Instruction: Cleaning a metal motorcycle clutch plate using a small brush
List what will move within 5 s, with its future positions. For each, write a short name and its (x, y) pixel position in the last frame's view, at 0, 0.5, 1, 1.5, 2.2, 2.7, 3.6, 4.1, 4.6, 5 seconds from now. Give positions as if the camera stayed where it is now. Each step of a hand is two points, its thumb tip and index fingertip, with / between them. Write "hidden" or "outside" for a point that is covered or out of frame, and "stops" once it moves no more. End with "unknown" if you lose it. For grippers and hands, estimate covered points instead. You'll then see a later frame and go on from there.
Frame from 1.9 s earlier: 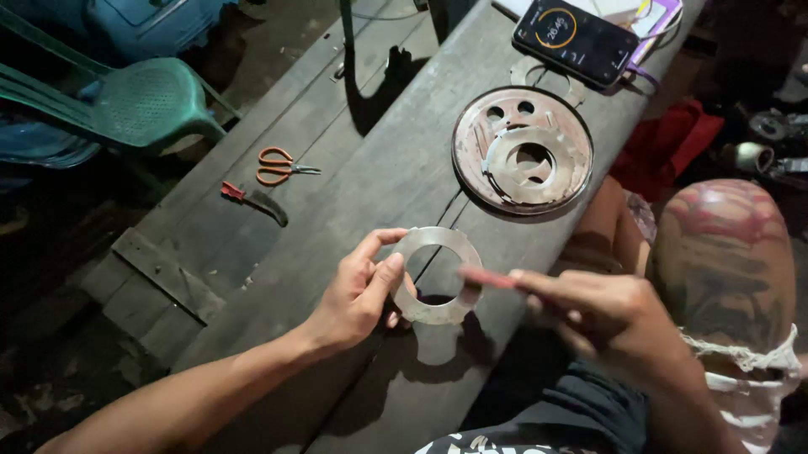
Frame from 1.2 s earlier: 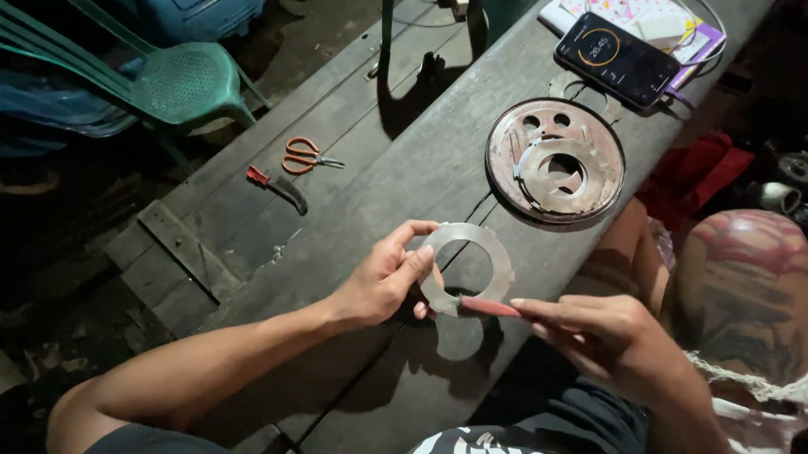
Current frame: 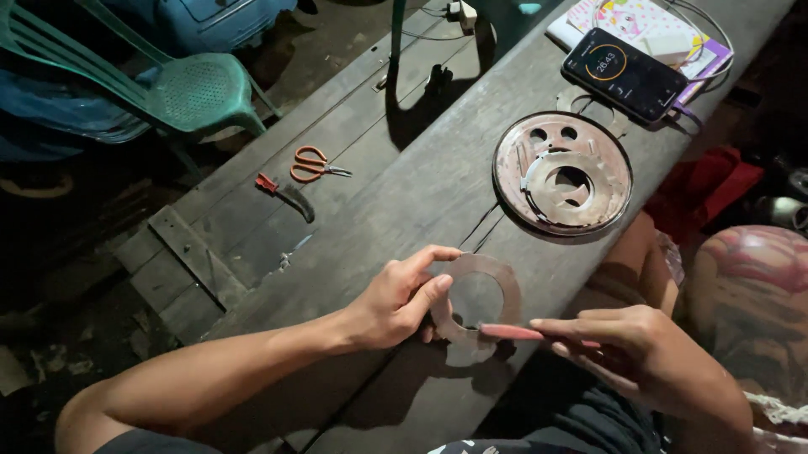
ring-shaped metal clutch plate: (476, 300) (475, 296) (497, 315) (550, 344) (547, 328) (549, 328) (551, 320) (560, 337) stops
small red-handled brush: (518, 333) (536, 304) (563, 315) (628, 382) (588, 306) (587, 296) (636, 350) (642, 383) (651, 366) (640, 359)
left hand: (448, 282)/(459, 265) (443, 276)/(459, 261) (478, 326)/(486, 314) (536, 354)/(555, 315) (528, 328)/(544, 294) (529, 328)/(548, 299) (537, 330)/(551, 293) (542, 353)/(559, 313) (537, 349)/(555, 316) (537, 347)/(558, 305)
right hand: (560, 355)/(526, 328) (579, 338)/(556, 302) (594, 346)/(587, 306) (669, 418)/(651, 385) (618, 357)/(614, 311) (631, 339)/(608, 289) (666, 390)/(661, 360) (674, 428)/(673, 394) (674, 404)/(674, 367) (662, 406)/(665, 366)

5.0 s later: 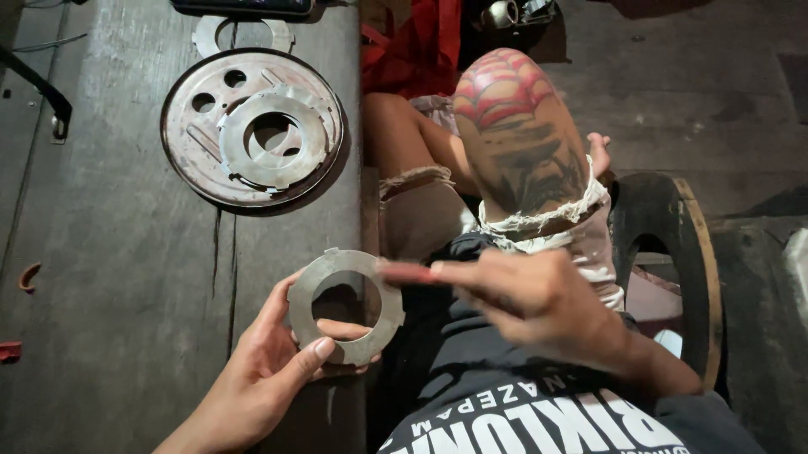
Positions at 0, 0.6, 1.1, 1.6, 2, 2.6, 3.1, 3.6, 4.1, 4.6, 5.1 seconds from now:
small red-handled brush: (417, 274) (396, 275) (411, 314) (424, 284) (428, 332) (451, 368) (427, 274) (423, 292) (410, 262) (426, 318) (435, 275)
right hand: (460, 295)/(433, 267) (445, 289)/(417, 266) (464, 329)/(434, 306) (465, 303)/(441, 274) (471, 341)/(442, 319) outside/(502, 321) (465, 282)/(451, 266) (458, 305)/(447, 290) (443, 274)/(435, 259) (465, 322)/(450, 307) (473, 286)/(461, 269)

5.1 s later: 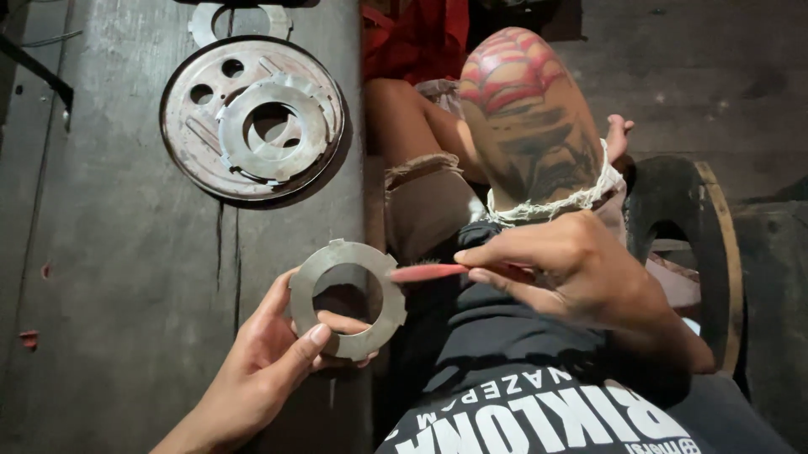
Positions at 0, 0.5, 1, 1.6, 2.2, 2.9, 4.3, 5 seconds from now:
ring-shaped metal clutch plate: (347, 299) (356, 313) (346, 298) (350, 313) (341, 307) (349, 311) (355, 320) (357, 327)
small red-handled brush: (434, 271) (370, 264) (415, 322) (379, 258) (396, 291) (404, 317) (389, 265) (413, 311)
left hand: (328, 325)/(338, 273) (335, 338)/(348, 279) (326, 328)/(332, 273) (326, 338)/(339, 280) (320, 333)/(333, 277) (324, 334)/(343, 282) (325, 332)/(351, 287) (321, 332)/(355, 304)
right hand: (474, 282)/(461, 264) (406, 276)/(395, 255) (453, 331)/(442, 316) (421, 273)/(407, 249) (436, 305)/(424, 284) (444, 323)/(429, 308) (421, 277)/(413, 256) (450, 313)/(432, 297)

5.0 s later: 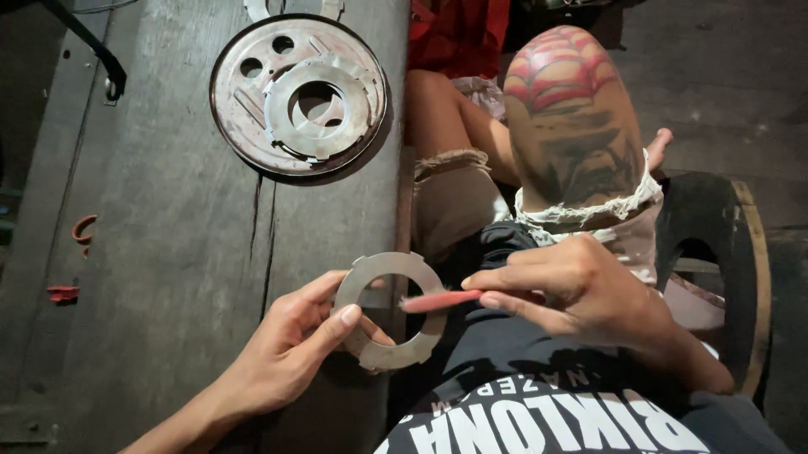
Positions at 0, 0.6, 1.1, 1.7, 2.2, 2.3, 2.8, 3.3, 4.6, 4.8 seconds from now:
ring-shaped metal clutch plate: (390, 309) (375, 341) (362, 326) (355, 311) (362, 332) (361, 327) (345, 301) (359, 322) (362, 294) (366, 298)
small red-handled brush: (447, 299) (419, 298) (435, 292) (426, 328) (390, 274) (395, 271) (412, 333) (386, 266) (374, 266) (375, 256)
left hand: (357, 309)/(388, 287) (337, 296)/(365, 321) (321, 283)/(360, 303) (308, 270)/(352, 287) (323, 291)/(360, 308) (322, 288)/(358, 305) (295, 270)/(339, 278) (318, 285)/(356, 294) (353, 326)/(365, 271) (360, 337)/(370, 277)
right hand: (485, 305)/(467, 287) (461, 307)/(441, 279) (475, 306)/(457, 281) (469, 338)/(450, 311) (429, 284)/(416, 265) (434, 287)/(419, 263) (454, 342)/(435, 314) (424, 276)/(411, 258) (410, 281)/(398, 261) (406, 271)/(399, 254)

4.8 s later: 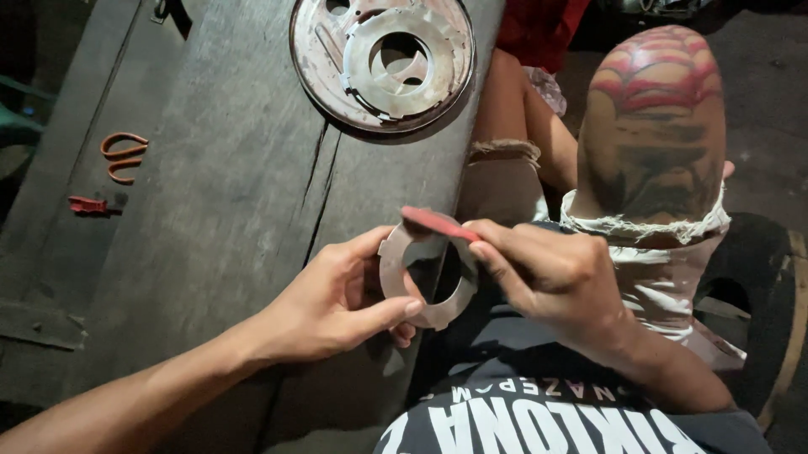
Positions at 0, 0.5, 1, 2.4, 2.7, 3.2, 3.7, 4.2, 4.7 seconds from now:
ring-shaped metal clutch plate: (429, 269) (435, 259) (426, 237) (418, 274) (420, 273) (421, 271) (423, 265) (421, 259) (418, 252)
small red-handled brush: (446, 227) (452, 304) (490, 263) (485, 235) (491, 225) (513, 258) (510, 225) (496, 284) (513, 211)
left hand: (419, 307)/(434, 248) (428, 328)/(435, 243) (403, 255)/(415, 233) (388, 248)/(415, 245) (390, 250)/(397, 269) (389, 248)/(408, 251) (391, 243)/(410, 249) (389, 240)/(405, 243) (386, 237)/(410, 228)
right hand: (477, 250)/(471, 231) (492, 317)/(479, 291) (527, 284)/(513, 261) (517, 257)/(508, 234) (526, 247)/(515, 222) (557, 276)/(536, 250) (544, 244)/(536, 220) (537, 294)/(521, 262) (547, 234)/(537, 204)

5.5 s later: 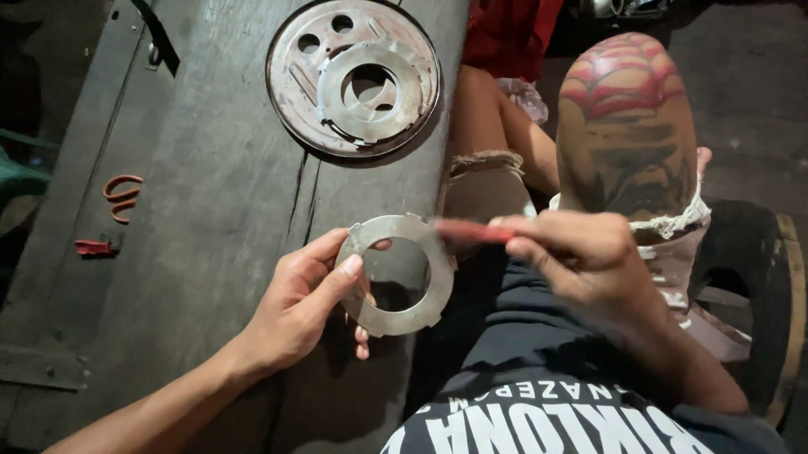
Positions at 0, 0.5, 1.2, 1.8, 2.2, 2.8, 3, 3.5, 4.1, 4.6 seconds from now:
ring-shaped metal clutch plate: (395, 274) (394, 274) (393, 273) (392, 273) (393, 277) (392, 276) (391, 275) (391, 275) (387, 272) (355, 256)
small red-handled brush: (478, 232) (458, 257) (467, 230) (467, 232) (454, 287) (459, 272) (467, 246) (449, 284) (457, 266) (438, 256)
left hand: (361, 261)/(389, 246) (362, 263)/(388, 252) (359, 259)/(387, 249) (358, 258)/(388, 247) (360, 261)/(381, 264) (358, 261)/(387, 250) (358, 261)/(387, 250) (357, 262)/(385, 252) (354, 261)/(384, 249) (325, 245)/(354, 238)
right hand: (510, 253)/(499, 225) (490, 271)/(472, 245) (499, 248)/(486, 224) (498, 252)/(486, 227) (493, 300)/(475, 275) (495, 291)/(479, 265) (501, 264)/(490, 240) (486, 297)/(466, 269) (493, 279)/(476, 255) (467, 262)/(454, 245)

